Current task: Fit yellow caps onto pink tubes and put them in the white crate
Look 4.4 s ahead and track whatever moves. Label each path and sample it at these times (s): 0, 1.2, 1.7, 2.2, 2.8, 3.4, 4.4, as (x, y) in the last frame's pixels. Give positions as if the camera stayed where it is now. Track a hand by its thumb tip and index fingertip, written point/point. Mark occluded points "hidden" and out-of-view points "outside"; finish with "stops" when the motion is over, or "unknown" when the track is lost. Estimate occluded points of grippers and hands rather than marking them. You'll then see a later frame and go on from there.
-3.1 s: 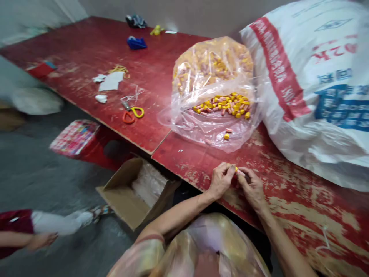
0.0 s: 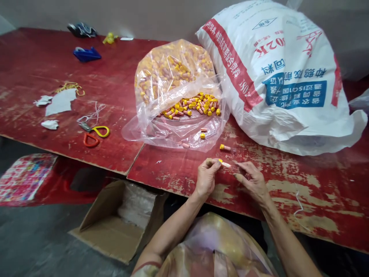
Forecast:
pink tube with yellow cap: (224, 163) (216, 160) (226, 127) stops
pink tube with yellow cap: hidden hidden hidden (201, 135) (229, 167) (224, 178) (213, 157)
clear plastic cover: hidden hidden hidden hidden (242, 171) (232, 180) hidden
left hand: (222, 163)/(217, 165) (198, 140)/(201, 140) (188, 111)/(190, 110) (201, 137)/(199, 135) (227, 168)/(224, 166) (226, 177)/(221, 177) (194, 133)/(198, 133)
right hand: (236, 174)/(235, 164) (217, 161)/(217, 157) (301, 146)/(297, 143) (287, 127)/(284, 123) (243, 177)/(241, 169) (226, 182)/(228, 179) (219, 161)/(218, 156)

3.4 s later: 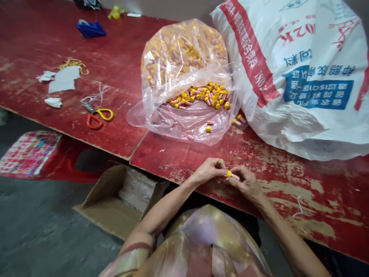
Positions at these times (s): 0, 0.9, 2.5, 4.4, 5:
pink tube with yellow cap: (232, 175) (225, 152) (237, 127) stops
pink tube with yellow cap: hidden hidden (221, 157) (217, 165) (239, 138)
left hand: (232, 174)/(226, 173) (203, 125)/(207, 126) (223, 159)/(216, 160) (213, 165)/(216, 166) (179, 102)/(179, 105)
right hand: (230, 179)/(232, 176) (226, 156)/(224, 151) (301, 142)/(305, 140) unknown

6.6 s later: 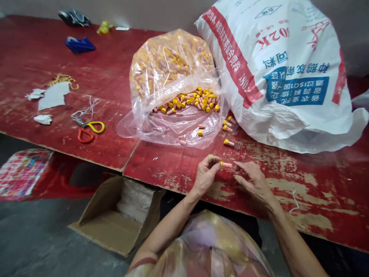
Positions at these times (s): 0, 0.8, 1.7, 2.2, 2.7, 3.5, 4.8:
pink tube with yellow cap: (225, 165) (230, 174) (223, 145) (229, 141) stops
pink tube with yellow cap: hidden hidden hidden hidden (220, 154) (225, 164) (229, 147)
clear plastic cover: (237, 167) (237, 177) hidden hidden hidden hidden hidden
clear plastic cover: hidden hidden hidden hidden hidden (238, 169) (233, 156)
left hand: (221, 164)/(220, 162) (225, 167)/(226, 166) (175, 110)/(178, 111) (173, 110)/(176, 112) (218, 153)/(213, 151) (223, 163)/(218, 159) (178, 110)/(182, 109)
right hand: (237, 175)/(235, 164) (230, 175)/(230, 172) (237, 151)/(236, 145) (283, 121)/(285, 126) unknown

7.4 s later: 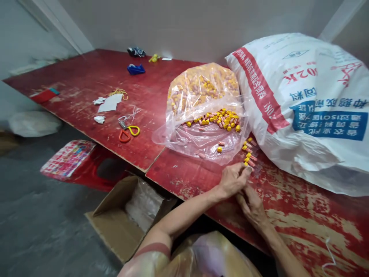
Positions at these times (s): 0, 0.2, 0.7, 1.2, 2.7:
pink tube with yellow cap: hidden (242, 174) (248, 169) stops
pink tube with yellow cap: hidden hidden hidden (233, 166) (256, 202)
left hand: (246, 165)/(248, 172) (216, 133)/(217, 133) (204, 119)/(206, 120) (232, 165)/(230, 164) (256, 198)/(249, 198)
right hand: (240, 193)/(238, 188) (242, 177)/(243, 172) unknown

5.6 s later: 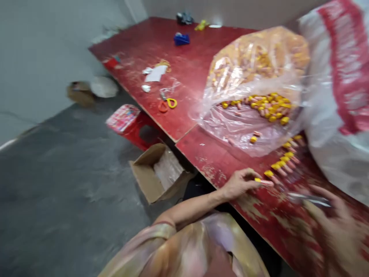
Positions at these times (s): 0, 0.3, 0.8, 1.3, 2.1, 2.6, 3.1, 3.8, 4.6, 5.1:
pink tube with yellow cap: (263, 182) (259, 177) (268, 190) (269, 184) (270, 175) stops
pink tube with yellow cap: hidden hidden hidden hidden hidden (248, 144) (252, 165) (272, 193) (264, 183) (264, 183)
clear plastic cover: (300, 198) (283, 197) (279, 197) hidden hidden hidden hidden hidden hidden hidden
left hand: (269, 186)/(263, 184) (262, 180)/(257, 176) (270, 188)/(275, 185) (271, 165)/(282, 184) (229, 104)/(226, 105) (258, 144)/(254, 142) (259, 165)/(256, 162) (280, 192)/(288, 193) (239, 104)/(240, 105) (241, 103)/(242, 101)
right hand: (301, 199)/(305, 188) (284, 197)/(289, 180) (274, 195)/(270, 188) (259, 197)/(256, 193) unknown

